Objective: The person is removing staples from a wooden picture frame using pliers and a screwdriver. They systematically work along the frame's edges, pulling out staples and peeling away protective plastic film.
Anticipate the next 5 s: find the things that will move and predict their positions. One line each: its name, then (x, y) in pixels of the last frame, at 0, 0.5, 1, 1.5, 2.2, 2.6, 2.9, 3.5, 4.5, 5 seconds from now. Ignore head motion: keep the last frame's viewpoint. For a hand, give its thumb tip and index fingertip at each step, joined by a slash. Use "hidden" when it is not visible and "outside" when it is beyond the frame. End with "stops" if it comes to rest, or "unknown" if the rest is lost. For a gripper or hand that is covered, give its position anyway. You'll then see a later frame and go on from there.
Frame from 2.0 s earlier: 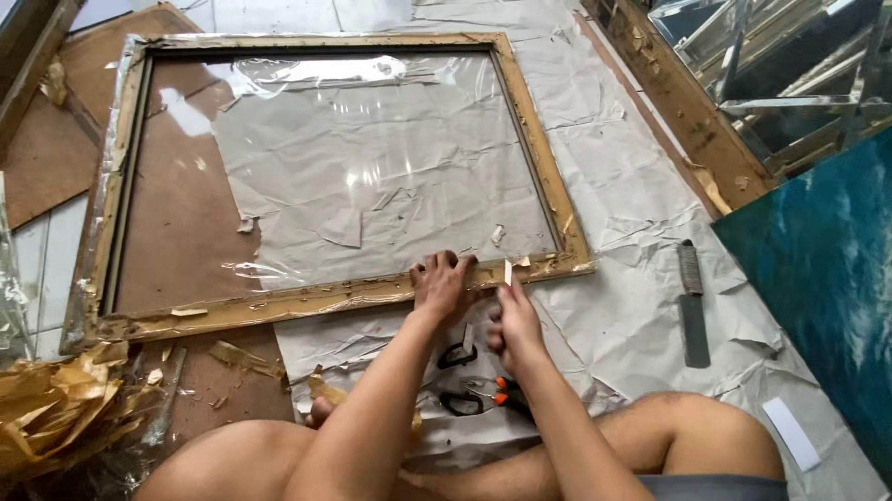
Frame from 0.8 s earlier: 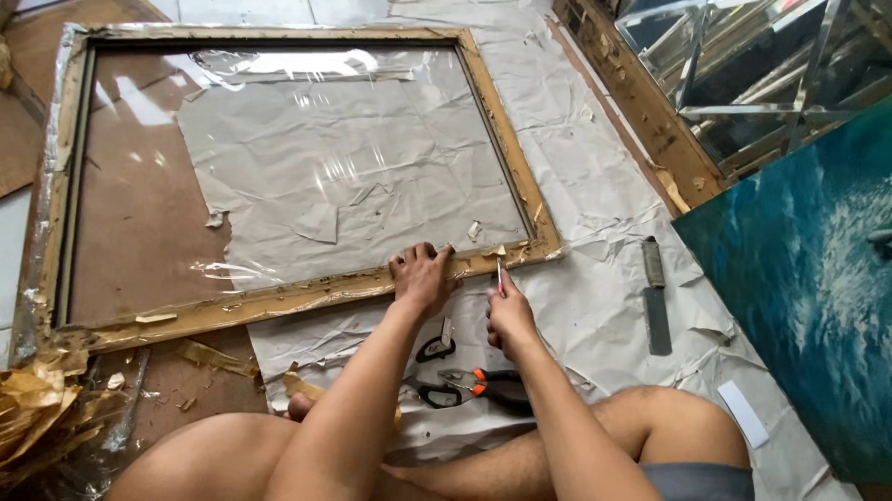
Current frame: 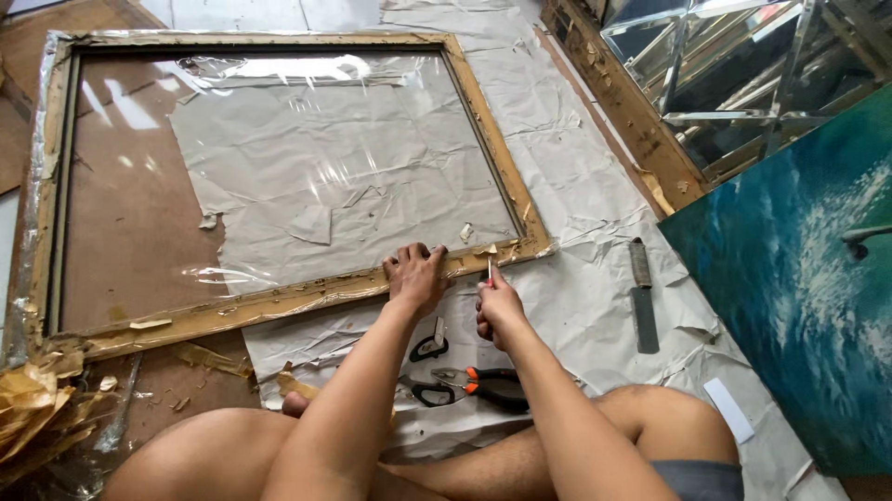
wooden picture frame with plastic film: (276, 174) (274, 173) (274, 173) (275, 174) (267, 184) (266, 187) (264, 185) (261, 189) (273, 172) (320, 165)
screwdriver with red collar: (492, 280) (496, 283) (488, 271) (495, 275) (489, 269) (491, 280) (480, 281) hidden (508, 258) (542, 249)
right hand: (481, 284)/(492, 268) (488, 283)/(496, 267) (488, 269)/(490, 283) (490, 284)/(493, 266) (488, 264)/(481, 257) (492, 273)/(493, 276) (472, 285)/(479, 267) (470, 264)/(459, 271) (501, 281)/(494, 265) (508, 274)/(503, 261)

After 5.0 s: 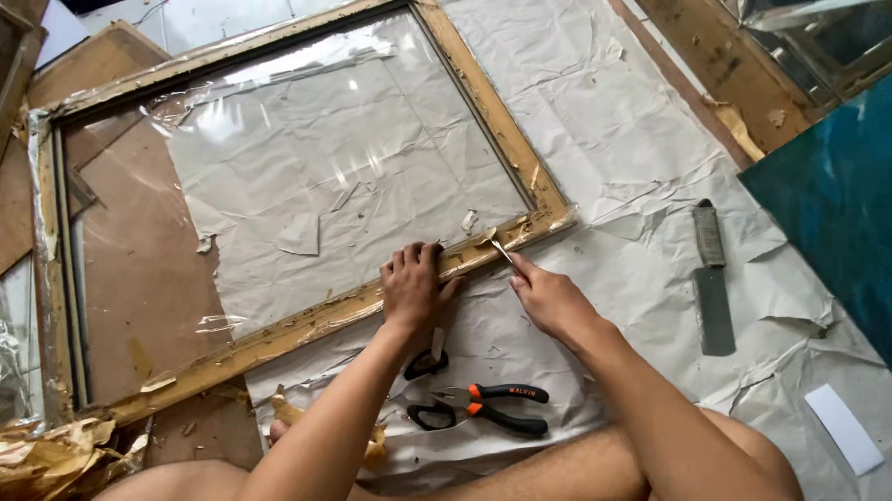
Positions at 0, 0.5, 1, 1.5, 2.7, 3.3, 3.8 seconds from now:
wooden picture frame with plastic film: (286, 178) (300, 190) (279, 212) (280, 197) stops
screwdriver with red collar: (514, 263) (540, 329) stops
black and orange pliers: (486, 404) (486, 404) (505, 307) (538, 252) (532, 272) (532, 245) (526, 268)
left hand: (458, 285)/(438, 250) (427, 347)/(417, 281) (417, 342)/(396, 281) (431, 347)/(411, 283) (436, 352)/(413, 280) stops
right hand: (513, 276)/(512, 256) (516, 367)/(517, 362) (506, 314)/(515, 318) (534, 282)/(541, 267) (526, 254)/(522, 278) (526, 263)/(538, 255) (521, 244)/(530, 275)

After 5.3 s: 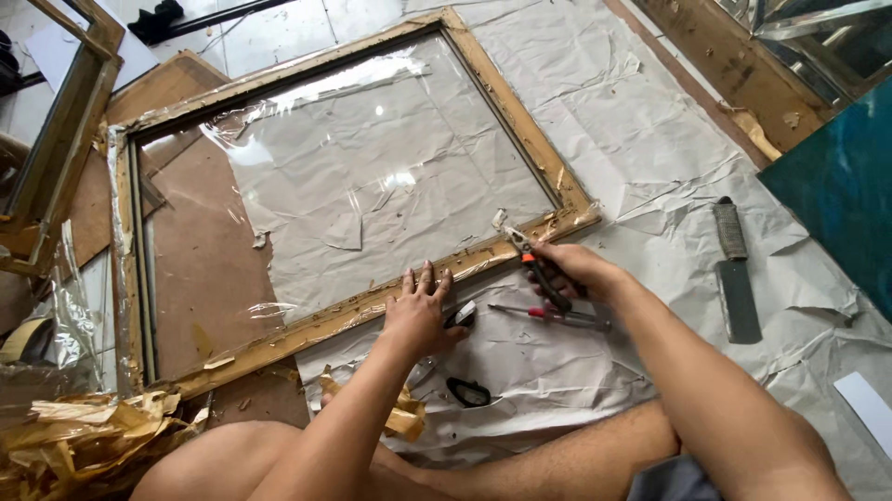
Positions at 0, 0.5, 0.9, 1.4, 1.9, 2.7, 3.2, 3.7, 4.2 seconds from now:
screwdriver with red collar: (552, 315) (552, 315) (552, 315) (604, 249) (569, 251) (527, 255) (524, 258) (521, 261) (543, 280)
black and orange pliers: (537, 267) (512, 297) (506, 390) stops
left hand: (467, 337)/(449, 274) (450, 324)/(447, 276) (446, 307)/(453, 283) (434, 307)/(435, 264) (437, 307)/(426, 261) (436, 295)/(429, 268) stops
right hand: (534, 242)/(528, 267) (502, 305)/(511, 309) (529, 346)/(526, 319) (597, 262)/(585, 252) (565, 273)/(551, 251) (545, 277)/(526, 266) (536, 271)/(520, 264) (531, 265)/(520, 266) (553, 298)/(558, 278)

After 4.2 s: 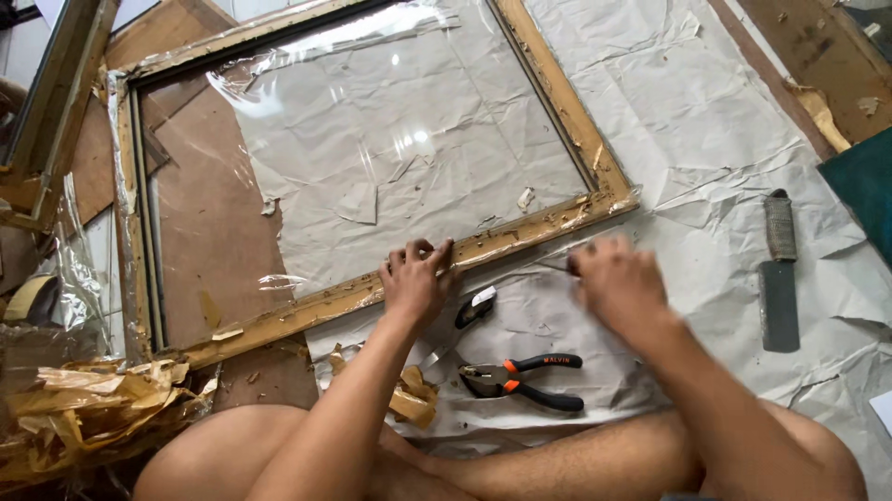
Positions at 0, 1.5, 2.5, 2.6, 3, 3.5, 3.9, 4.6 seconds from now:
wooden picture frame with plastic film: (353, 150) (357, 149) (354, 149) (366, 143) (377, 145) (377, 146) (374, 144) (369, 149)
screwdriver with red collar: (571, 273) (640, 286) (590, 262) (589, 261) (583, 248) (560, 246) (556, 228) (518, 278)
black and orange pliers: (520, 380) (550, 271) (527, 361) stops
left hand: (455, 276)/(449, 245) (452, 269)/(457, 237) (397, 291)/(386, 256) (417, 280)/(404, 253) (444, 278)/(447, 235) (445, 278)/(448, 234) (450, 273)/(450, 236) (453, 272)/(451, 234)
right hand: (576, 288)/(583, 267) (540, 267)/(542, 282) (590, 277)/(593, 250) (591, 290)/(601, 261) (588, 263)/(584, 247) (563, 245)/(552, 238) (557, 235)/(550, 230) (518, 251)/(522, 280)

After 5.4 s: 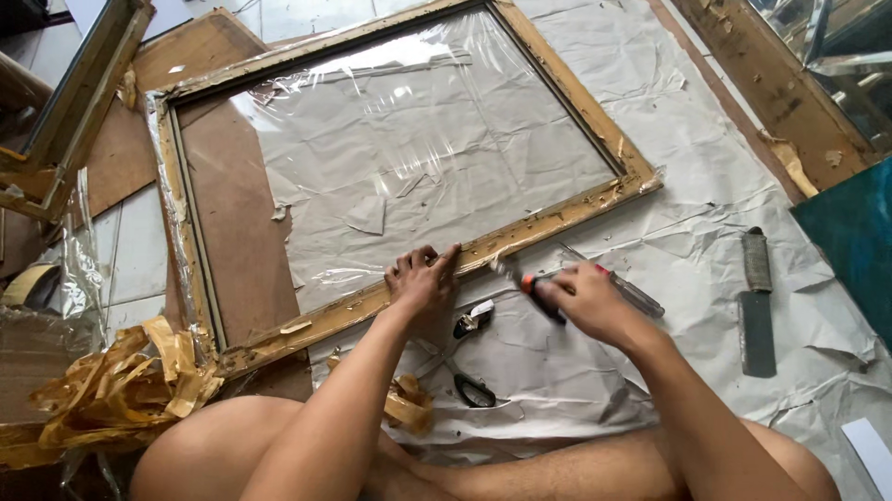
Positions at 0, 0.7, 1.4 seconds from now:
black and orange pliers: (535, 288) (538, 273) (533, 360)
left hand: (454, 286)/(455, 247) (451, 288)/(456, 246) (432, 287)/(426, 262)
right hand: (541, 287)/(549, 302) (528, 277)/(545, 283) (578, 306)/(580, 289)

